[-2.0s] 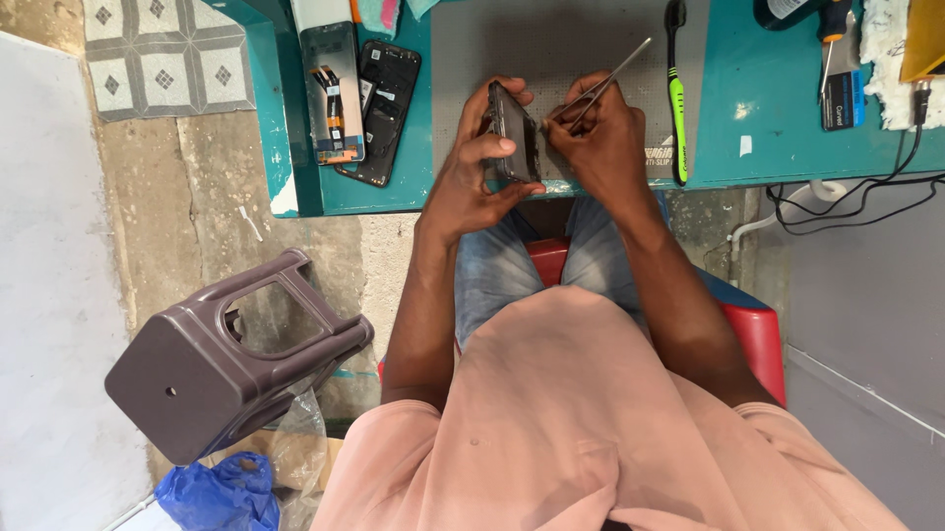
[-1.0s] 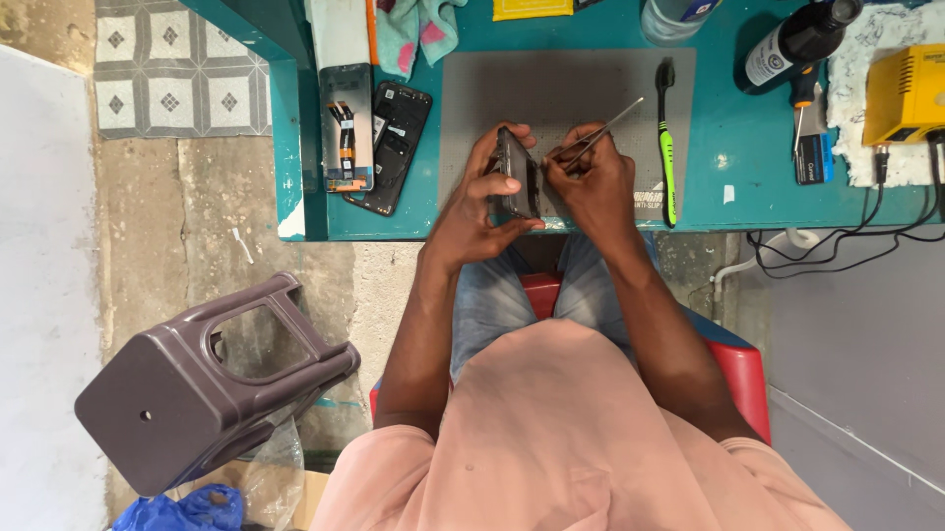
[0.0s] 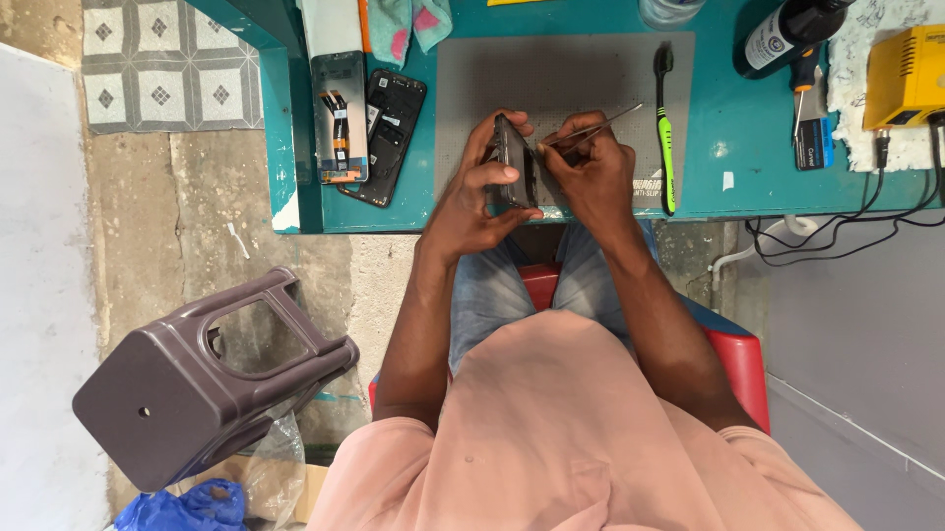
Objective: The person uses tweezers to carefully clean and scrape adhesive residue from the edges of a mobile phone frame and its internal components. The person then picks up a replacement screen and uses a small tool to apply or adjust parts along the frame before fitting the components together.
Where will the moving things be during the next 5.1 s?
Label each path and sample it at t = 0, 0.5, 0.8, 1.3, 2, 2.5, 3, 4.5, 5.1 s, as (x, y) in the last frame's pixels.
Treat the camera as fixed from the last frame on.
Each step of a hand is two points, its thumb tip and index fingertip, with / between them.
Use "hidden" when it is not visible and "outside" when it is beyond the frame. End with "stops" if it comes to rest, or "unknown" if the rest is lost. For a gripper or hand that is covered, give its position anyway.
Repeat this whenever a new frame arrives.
phone frame with silver inner plate: (514, 161) (514, 161) (514, 162) (516, 162) (516, 161) (517, 161) (517, 159) (477, 179) (465, 190)
metal tweezers: (591, 127) (598, 131) (598, 133) (599, 134) (599, 135) (593, 127) (593, 121) (561, 122) (561, 122)
green and black toothbrush: (664, 128) (664, 128) (664, 128) (664, 128) (664, 128) (664, 128) (664, 128) (654, 125) (617, 177)
left hand: (547, 223)/(519, 171) (546, 223)/(520, 170) (545, 223)/(521, 171) (547, 223)/(520, 173) (547, 223)/(521, 172) (548, 222)/(522, 172) (550, 221)/(523, 172) (517, 240)/(426, 173) (491, 257)/(391, 165)
right hand: (544, 145)/(561, 132) (546, 144)/(565, 133) (545, 144)/(564, 133) (545, 146)/(565, 133) (546, 145)/(564, 134) (548, 146)/(564, 133) (547, 147)/(562, 134) (642, 128)/(658, 113) (594, 184)/(583, 168)

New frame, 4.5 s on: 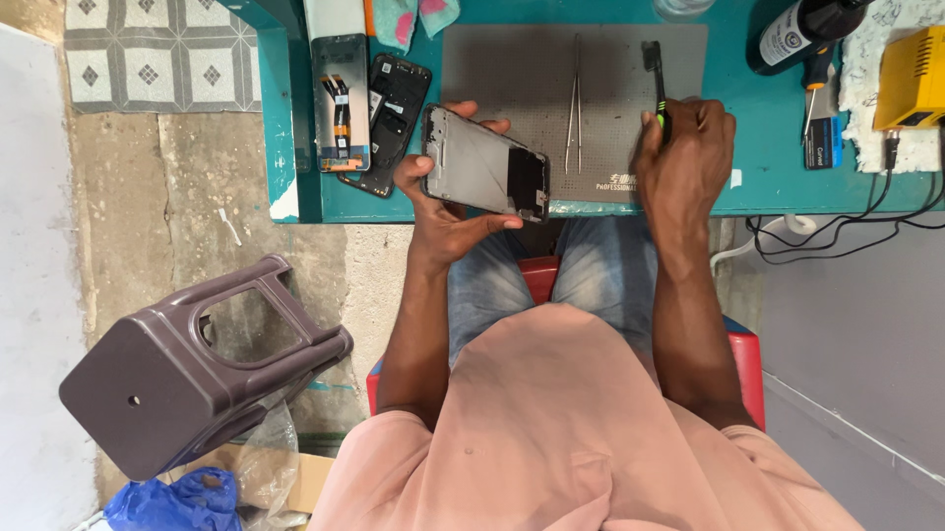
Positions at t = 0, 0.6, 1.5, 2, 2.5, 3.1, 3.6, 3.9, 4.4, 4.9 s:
phone frame with silver inner plate: (484, 165) (473, 175) (463, 179) (456, 181) (457, 183) (455, 172) (451, 173) (461, 178) (465, 181) (468, 184)
green and black toothbrush: (661, 115) (626, 167) (636, 173) (630, 184) (624, 186) (662, 132) (626, 182) (632, 127) (626, 220) (606, 215)
left hand: (523, 228)/(434, 157) (497, 246)/(397, 147) (476, 243)/(381, 136) (471, 240)/(373, 135) (470, 246)/(377, 132) (471, 235)/(367, 143) (473, 239)/(367, 148) (488, 251)/(379, 152) (501, 253)/(381, 160) (503, 257)/(384, 162)
right hand: (649, 118)/(666, 103) (601, 173)/(592, 157) (623, 177)/(597, 165) (607, 188)/(593, 181) (608, 199)/(588, 184) (633, 129)/(633, 102) (605, 186)/(593, 164) (601, 131)/(603, 106) (582, 196)/(582, 168) (563, 195)/(560, 163)

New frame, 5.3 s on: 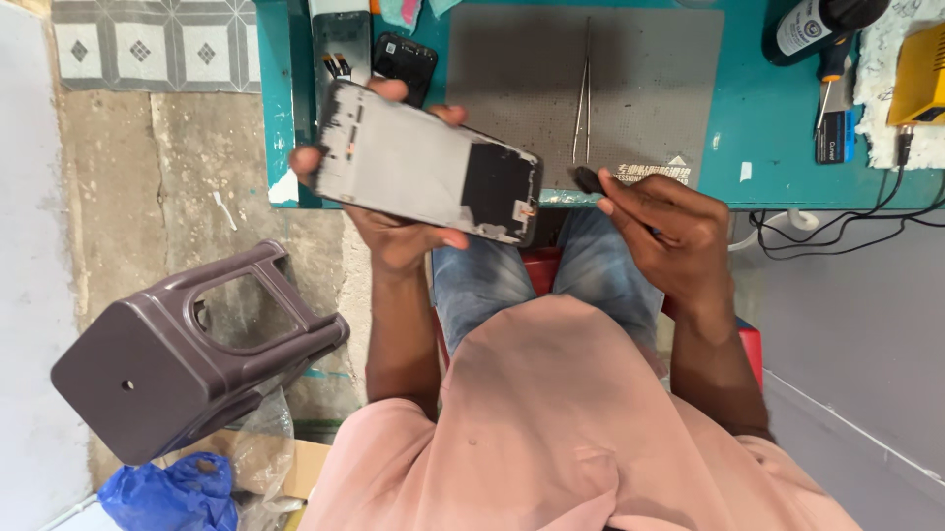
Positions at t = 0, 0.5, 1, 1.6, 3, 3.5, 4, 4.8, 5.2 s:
phone frame with silver inner plate: (428, 164) (461, 171) (381, 165) (489, 138) (526, 133) (529, 135) stops
metal tweezers: (585, 94) (585, 94) (585, 94) (587, 94) (623, 143) (620, 152) (611, 159) stops
green and black toothbrush: (642, 220) (619, 208) (645, 211) (671, 86) stops
left hand: (460, 249)/(319, 160) (502, 260)/(368, 159) (437, 250)/(278, 166) (535, 195)/(458, 133) (554, 194)/(527, 145) (556, 196)/(532, 148) stops
right hand: (601, 200)/(604, 169) (580, 186)/(576, 155) (617, 198)/(600, 169) (563, 130)/(595, 90) (580, 147)/(590, 128) (588, 151)/(592, 128) (580, 158)/(586, 138) stops

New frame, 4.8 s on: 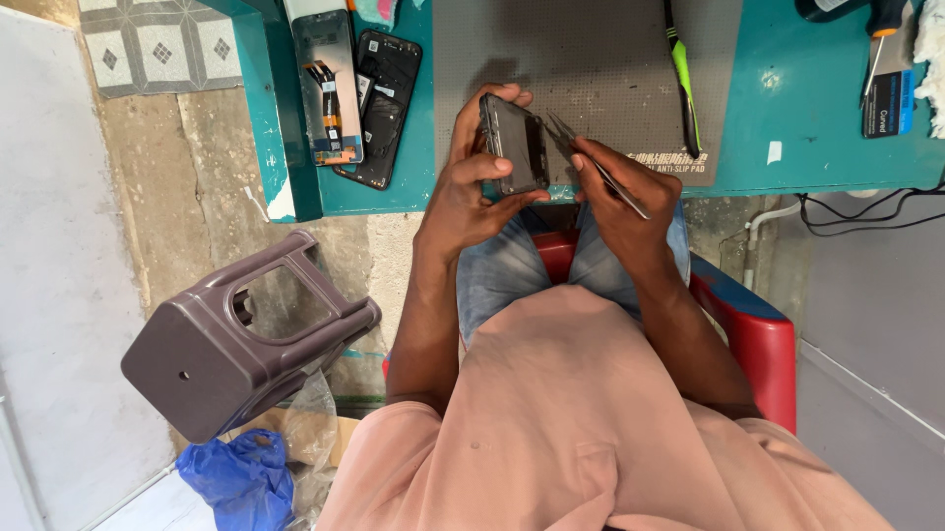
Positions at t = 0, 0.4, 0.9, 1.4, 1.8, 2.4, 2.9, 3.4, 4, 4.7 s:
right hand: (574, 157)/(582, 135) (575, 158)/(583, 134) (575, 157)/(581, 133) (580, 172)/(583, 150) (585, 173)/(588, 152) (577, 169)/(582, 147) (573, 172)/(578, 149) (570, 159)/(573, 135) (569, 159)/(572, 135) (574, 173)/(578, 148)

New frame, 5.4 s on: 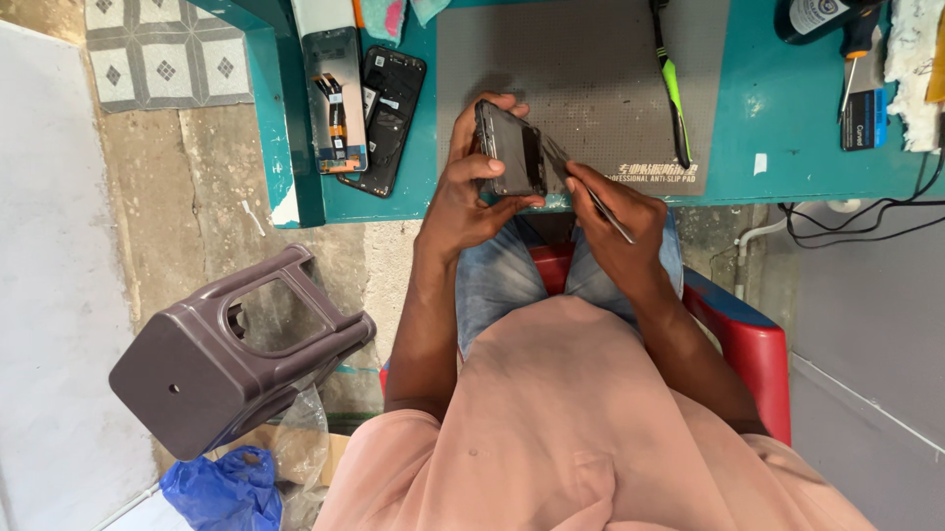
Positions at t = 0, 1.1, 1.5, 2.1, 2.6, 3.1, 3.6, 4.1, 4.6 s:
metal tweezers: (586, 189) (595, 164) (596, 165) (600, 165) stops
right hand: (569, 182)/(574, 159) (572, 153)/(580, 137) stops

